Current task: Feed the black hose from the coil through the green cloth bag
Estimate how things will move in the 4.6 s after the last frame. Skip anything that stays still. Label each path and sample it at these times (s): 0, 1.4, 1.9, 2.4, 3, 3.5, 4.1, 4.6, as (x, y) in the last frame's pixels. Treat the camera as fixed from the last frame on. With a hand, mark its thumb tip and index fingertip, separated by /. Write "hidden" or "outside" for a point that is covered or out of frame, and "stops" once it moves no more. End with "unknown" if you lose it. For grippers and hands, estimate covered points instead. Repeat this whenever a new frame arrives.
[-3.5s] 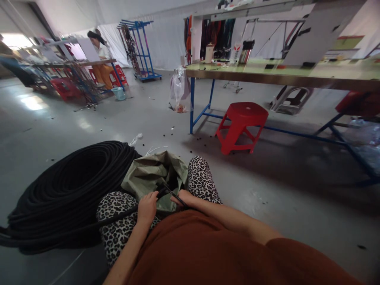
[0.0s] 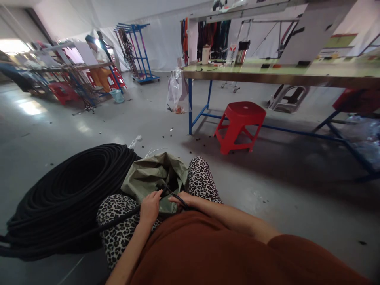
left hand: (158, 197)/(162, 190) (153, 201)/(156, 194) (153, 200)/(156, 194) (153, 201)/(156, 195) (153, 198)/(155, 191) (155, 199)/(158, 193) stops

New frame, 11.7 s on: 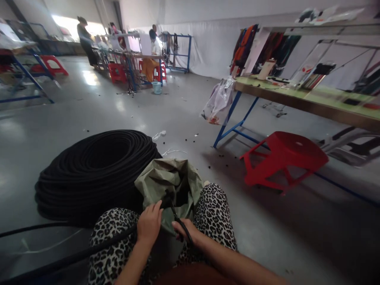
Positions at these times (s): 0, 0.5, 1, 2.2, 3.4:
black hose: (128, 233) (138, 221) stops
black-handled scissors: (179, 221) (184, 223) (185, 216) (185, 219) (185, 222)
left hand: (160, 209)/(161, 202) (169, 208)/(171, 201) (170, 209)/(173, 201) (171, 212)/(174, 205) (169, 212)/(173, 204)
right hand: (171, 224)/(176, 230) (177, 224)/(179, 232) (176, 216)/(179, 225) (176, 218)/(181, 227) (177, 220)/(180, 231)

